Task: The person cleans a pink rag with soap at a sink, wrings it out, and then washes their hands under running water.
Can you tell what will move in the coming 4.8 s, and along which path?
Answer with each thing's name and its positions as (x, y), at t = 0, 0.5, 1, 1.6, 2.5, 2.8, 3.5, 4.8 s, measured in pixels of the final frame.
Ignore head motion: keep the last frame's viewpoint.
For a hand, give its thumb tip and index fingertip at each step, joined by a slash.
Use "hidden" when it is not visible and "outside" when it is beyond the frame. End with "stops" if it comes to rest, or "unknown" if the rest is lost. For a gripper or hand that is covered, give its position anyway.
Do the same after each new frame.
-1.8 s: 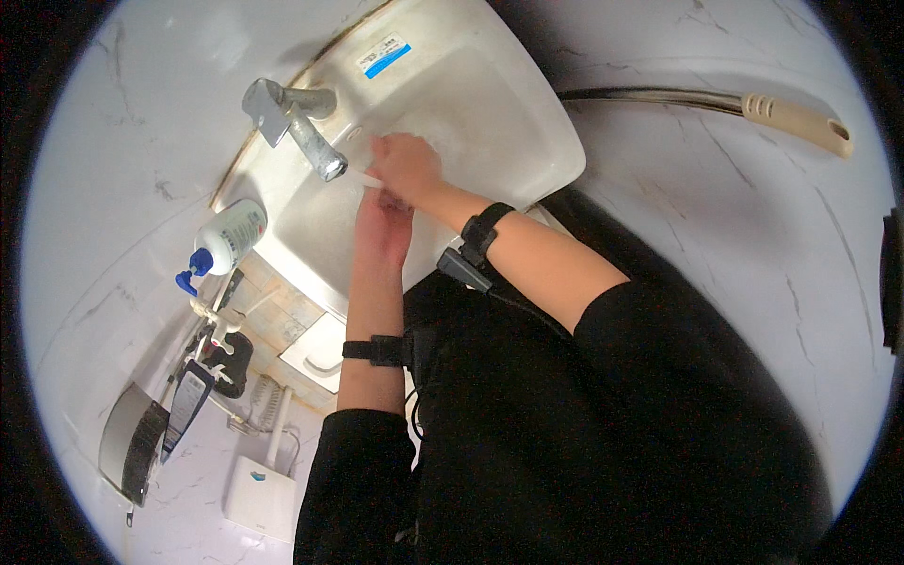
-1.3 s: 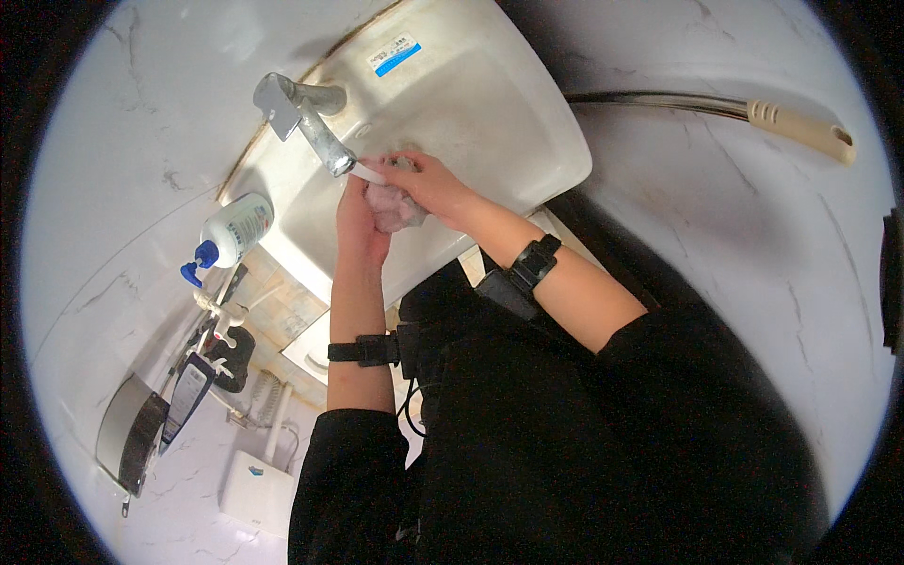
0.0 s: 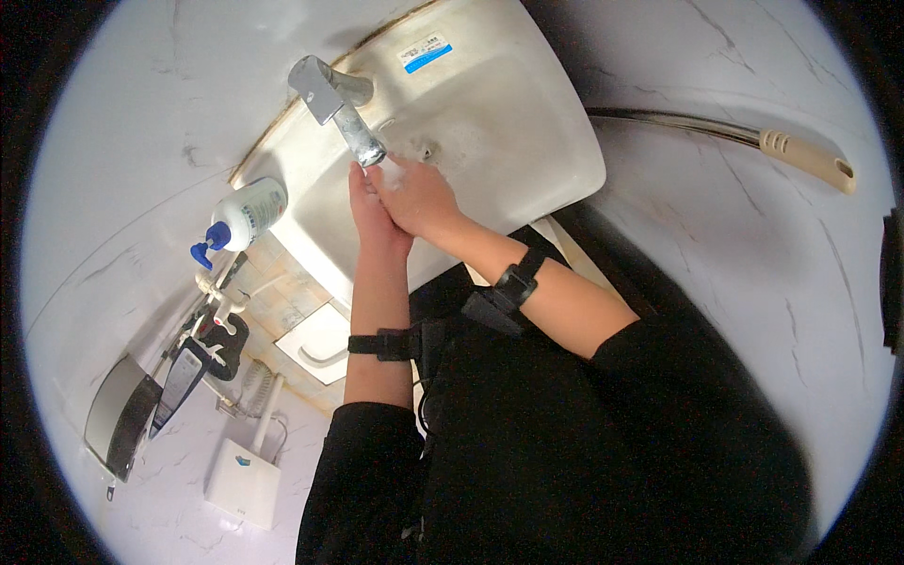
pink and gray rag: (387, 174) (367, 186) (413, 191) (391, 173) (422, 178) (401, 182) (376, 187) (411, 167)
left hand: (360, 165)/(388, 159) (367, 167)/(389, 151) (398, 167)/(418, 158) (366, 170)/(392, 157) (372, 172)/(384, 168) (376, 155)/(401, 146) (375, 174)/(406, 160) (374, 167)/(391, 154)
right hand: (375, 174)/(391, 164) (374, 175)/(389, 162) (400, 161)/(409, 153) (381, 167)/(390, 164) (423, 144)/(410, 154) (387, 177)/(394, 165) (388, 172)/(399, 166) (431, 122)/(419, 134)

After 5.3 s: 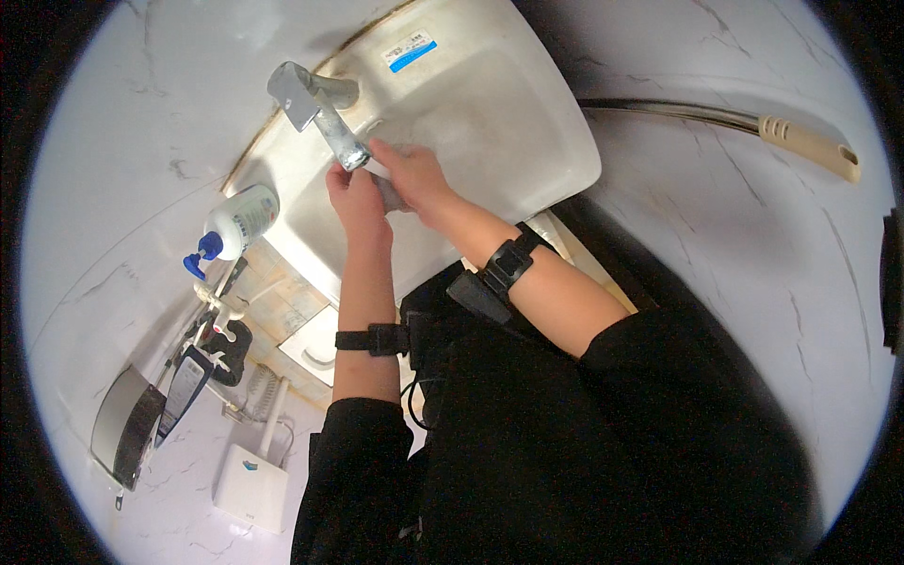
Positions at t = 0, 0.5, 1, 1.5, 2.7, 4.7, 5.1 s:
pink and gray rag: (388, 186) (396, 138) (390, 165) (397, 165) (383, 167) (379, 188) (360, 187)
left hand: (358, 159)/(360, 154) (380, 152)/(405, 135) (368, 138)/(379, 146) (366, 158)/(371, 150) (364, 142)/(382, 145) (367, 181)/(377, 176) (359, 166)/(385, 143)
right hand: (372, 148)/(370, 162) (386, 137)/(391, 136) (450, 159)/(451, 151) (417, 124)/(395, 141) (452, 133)/(453, 132) (375, 149)/(378, 170) (367, 172)/(382, 169)

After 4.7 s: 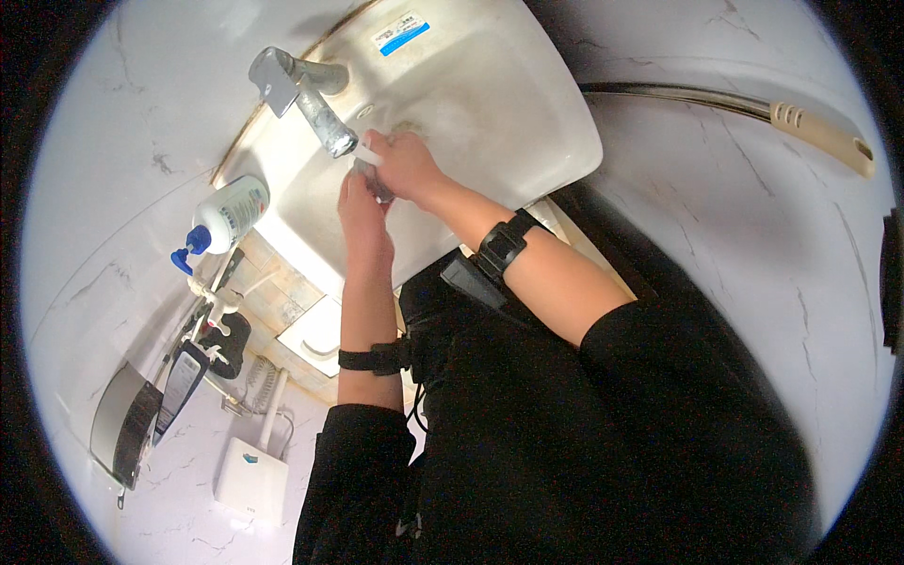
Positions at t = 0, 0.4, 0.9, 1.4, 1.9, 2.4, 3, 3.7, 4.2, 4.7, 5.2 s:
pink and gray rag: (373, 175) (353, 175) (403, 153) (382, 170) (366, 173) (364, 186) (382, 152) (370, 168) (360, 180) (376, 167) (391, 155)
left hand: (360, 168)/(371, 163) (352, 153)/(378, 129) (335, 157)/(374, 141) (316, 189)/(337, 180) (352, 160)/(382, 147) (351, 146)/(385, 128) (351, 129)/(371, 126) (352, 145)/(371, 141) (348, 155)/(390, 133) (355, 155)/(382, 128) (370, 138)/(387, 129)
right hand: (368, 135)/(372, 157) (359, 159)/(375, 155) (423, 109)/(396, 129) (375, 130)/(363, 147) (366, 149)/(372, 154) (385, 172)/(380, 164) (417, 140)/(414, 144) (357, 150)/(369, 144) (363, 173)/(369, 155) (367, 146)/(383, 130) (432, 131)/(433, 116)

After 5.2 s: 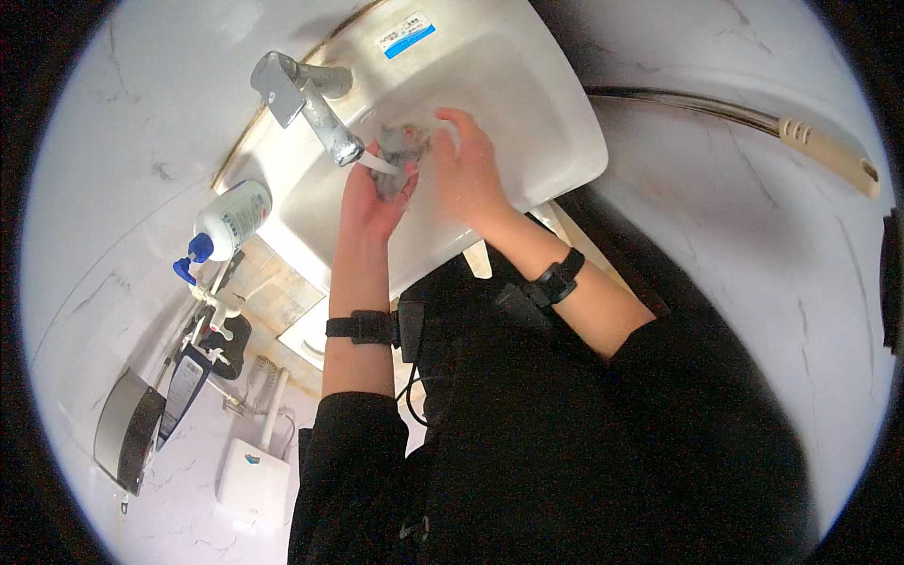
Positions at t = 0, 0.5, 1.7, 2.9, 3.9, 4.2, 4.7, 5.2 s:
pink and gray rag: (395, 158) (409, 154) (365, 190) (396, 156) (360, 168) (380, 161) (420, 147) (391, 169)
left hand: (374, 141)/(391, 131) (387, 136)/(400, 132) (367, 154)/(406, 138) (351, 144)/(376, 135) (353, 154)/(399, 136) (384, 134)/(414, 123) (370, 154)/(385, 146) (296, 183)/(308, 176)
right hand: (438, 134)/(439, 118) (421, 119)/(398, 134) (380, 188)/(382, 171) (418, 118)/(394, 134) (372, 166)/(381, 151) (384, 129)/(397, 120) (428, 115)/(409, 120) (382, 136)/(373, 138)

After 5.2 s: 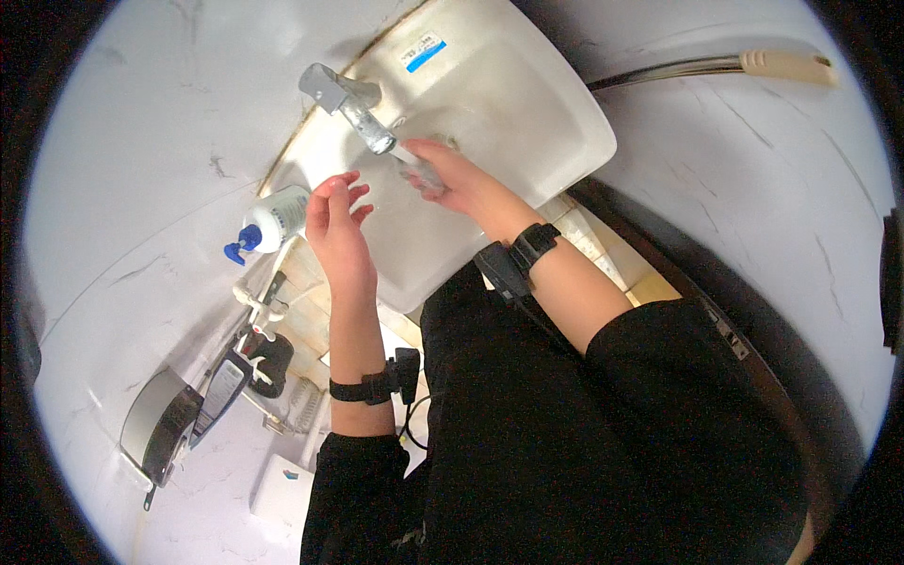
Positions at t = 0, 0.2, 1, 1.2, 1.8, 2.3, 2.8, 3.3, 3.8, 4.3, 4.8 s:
pink and gray rag: (422, 171) (437, 160) (447, 150) (424, 166) (419, 163) (453, 149) (438, 162) (440, 140) (454, 153) (475, 162) (459, 173)
left hand: (339, 178)/(349, 174) (316, 154)/(333, 149) (391, 226)/(410, 216) (393, 175)/(429, 168) (390, 150)/(416, 130) (418, 150)/(440, 143) (406, 171)/(428, 162) (416, 124)/(438, 105) (430, 128)/(442, 130) (460, 174)/(458, 147) (410, 172)/(398, 154)
right hand: (412, 141)/(404, 146) (426, 132)/(418, 140) (458, 120)/(441, 126) (440, 144)/(425, 154) (485, 129)/(480, 111) (471, 118)/(466, 132) (423, 136)/(423, 146) (468, 139)/(460, 114) (477, 100)/(475, 86) (488, 118)/(468, 136) (444, 142)/(435, 157)

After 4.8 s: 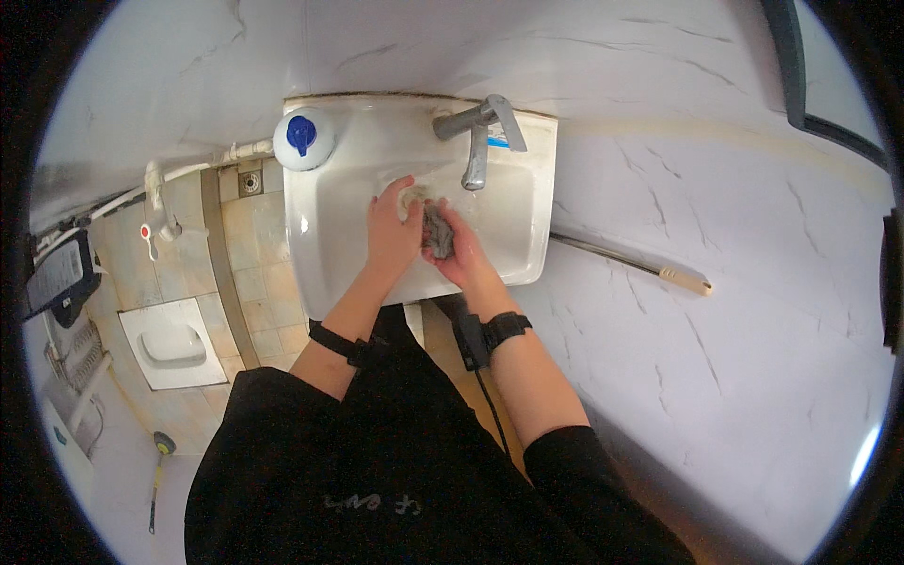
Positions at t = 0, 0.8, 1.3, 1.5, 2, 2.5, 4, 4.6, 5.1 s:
pink and gray rag: (438, 230) (436, 212) (447, 219) (432, 211) (430, 191) (442, 223) (435, 219) (456, 226) (406, 203)
left hand: (409, 203)/(409, 183) (415, 184)/(453, 188) (442, 183)/(472, 195) (431, 180)/(446, 193) (455, 186)/(447, 189) (403, 215)/(408, 210) (434, 185)/(435, 195) (451, 214)/(450, 215) (412, 187)/(436, 192)
right hand: (448, 202)/(426, 205) (448, 215)/(449, 207) (493, 220)/(516, 213) (525, 203)/(539, 195) (483, 217)/(477, 220) (466, 194)/(440, 197) (490, 230)/(492, 234) (472, 201)/(448, 209) (429, 188)/(432, 205)

